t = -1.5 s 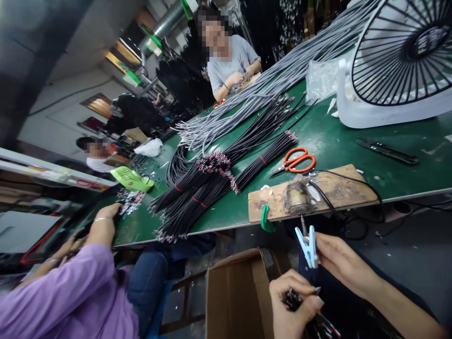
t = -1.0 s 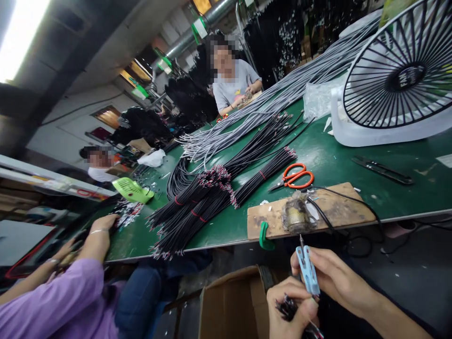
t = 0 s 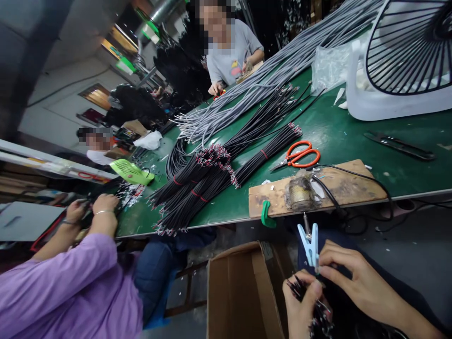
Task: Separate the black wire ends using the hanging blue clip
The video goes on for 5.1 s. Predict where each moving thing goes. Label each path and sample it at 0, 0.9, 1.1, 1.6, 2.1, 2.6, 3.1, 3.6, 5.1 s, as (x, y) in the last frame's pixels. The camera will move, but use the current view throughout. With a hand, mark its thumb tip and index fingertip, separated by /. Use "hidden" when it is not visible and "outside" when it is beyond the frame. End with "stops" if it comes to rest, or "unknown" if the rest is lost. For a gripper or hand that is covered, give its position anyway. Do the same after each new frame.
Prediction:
bundle of black wires: (314, 306) (312, 308) (312, 309) (307, 311) (303, 305) (301, 307) (301, 305) (295, 290) (317, 305)
right hand: (315, 265)/(322, 281) (320, 271)/(323, 286) (320, 273)/(323, 286) (323, 269)/(322, 281) (319, 276)/(321, 286) (321, 275)/(319, 285) (320, 256)/(317, 269) unknown

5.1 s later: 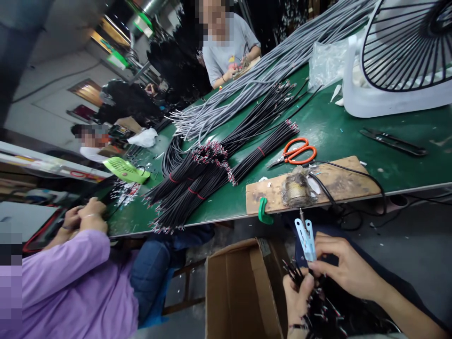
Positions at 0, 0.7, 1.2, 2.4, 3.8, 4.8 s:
bundle of black wires: (312, 297) (304, 297) (301, 297) (311, 295) (310, 297) (298, 288)
left hand: (306, 273)/(307, 276) (308, 271)/(313, 282) (309, 281)/(310, 281) (319, 272)/(309, 271) (315, 273)/(312, 284) (310, 276)/(305, 273)
right hand: (306, 262)/(315, 275) (309, 258)/(312, 274) (308, 227)/(312, 242) (301, 262)/(309, 273) (311, 262)/(314, 274) (304, 220)/(294, 238)

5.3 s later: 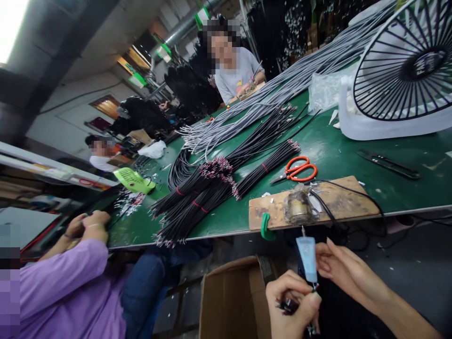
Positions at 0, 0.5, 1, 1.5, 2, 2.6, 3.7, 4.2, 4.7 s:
bundle of black wires: (299, 312) (313, 322) (308, 322) (310, 327) (309, 326) (294, 317) (309, 313) (314, 323) (312, 319)
left hand: (316, 298)/(310, 295) (323, 297)/(316, 300) (309, 295)/(315, 319) (329, 320)/(321, 307) (316, 305)/(320, 306) (309, 295)/(308, 294) (307, 286)/(310, 293) (316, 294)/(313, 301) (315, 296)/(312, 314)
right hand: (324, 240)/(311, 257) (312, 282)/(318, 296) (320, 284)/(312, 289) (327, 296)/(323, 307) (327, 288)/(326, 304) (309, 240)/(297, 259) (320, 275)/(324, 293) (310, 279)/(311, 292) (315, 280)/(316, 294)

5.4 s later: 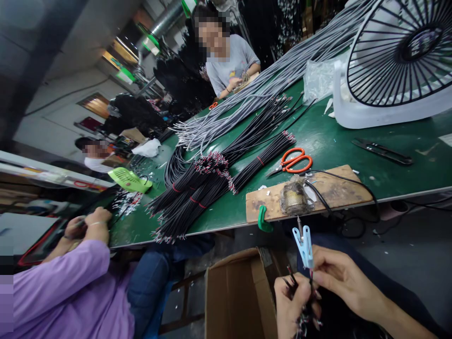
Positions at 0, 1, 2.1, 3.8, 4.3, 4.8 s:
bundle of black wires: (304, 301) (298, 294) (313, 299) (310, 302) (306, 300) (304, 301)
right hand: (310, 271)/(314, 284) (318, 237)/(312, 249) (305, 265)/(315, 280) (313, 260)/(315, 281) (303, 265)/(312, 276) (314, 265)/(309, 271)

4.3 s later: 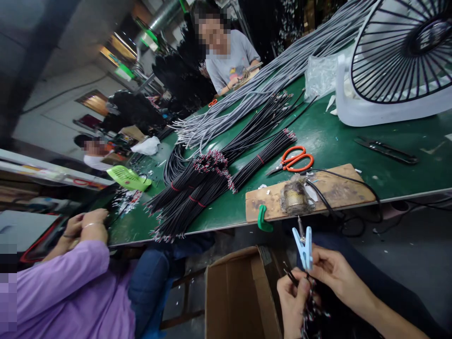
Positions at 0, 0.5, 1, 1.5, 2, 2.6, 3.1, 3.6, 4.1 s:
bundle of black wires: (307, 301) (305, 303) (307, 305) (306, 306) (307, 305) (306, 308) (296, 293) (300, 301) (310, 303)
left hand: (303, 278)/(305, 283) (303, 282)/(309, 290) (304, 281)/(310, 293) (303, 285)/(311, 295) (308, 281)/(311, 293) (318, 293)/(320, 297) (313, 278)/(311, 279) (314, 284)/(314, 291) unknown
right hand: (304, 266)/(313, 277) (315, 266)/(310, 273) (323, 276)/(310, 269) (318, 277)/(307, 270) (317, 279)/(312, 281) (313, 277)/(311, 286) (304, 231)/(296, 252) (317, 258)/(312, 263) (308, 270)/(321, 285)

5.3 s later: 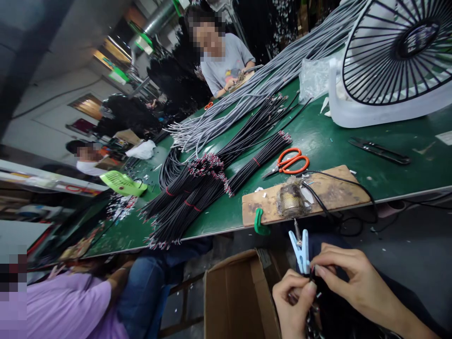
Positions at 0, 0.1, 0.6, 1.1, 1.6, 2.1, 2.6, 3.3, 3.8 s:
bundle of black wires: (308, 305) (308, 305) (308, 306) (309, 307) (306, 307) (298, 311) (293, 297) (315, 314) (308, 312)
left hand: (311, 285)/(313, 290) (310, 285)/(312, 290) (308, 287)/(310, 291) (311, 288)/(313, 292) (306, 286)/(310, 294) (312, 304)/(307, 297) (306, 284)/(306, 281) (326, 288)/(318, 285) unknown
right hand: (315, 265)/(310, 275) (316, 267)/(312, 277) (306, 266)/(312, 279) (311, 265)/(309, 273) (309, 270)/(308, 276) (307, 248)/(305, 264) (304, 231)/(296, 252) (302, 295)/(304, 299) (309, 272)/(309, 286)

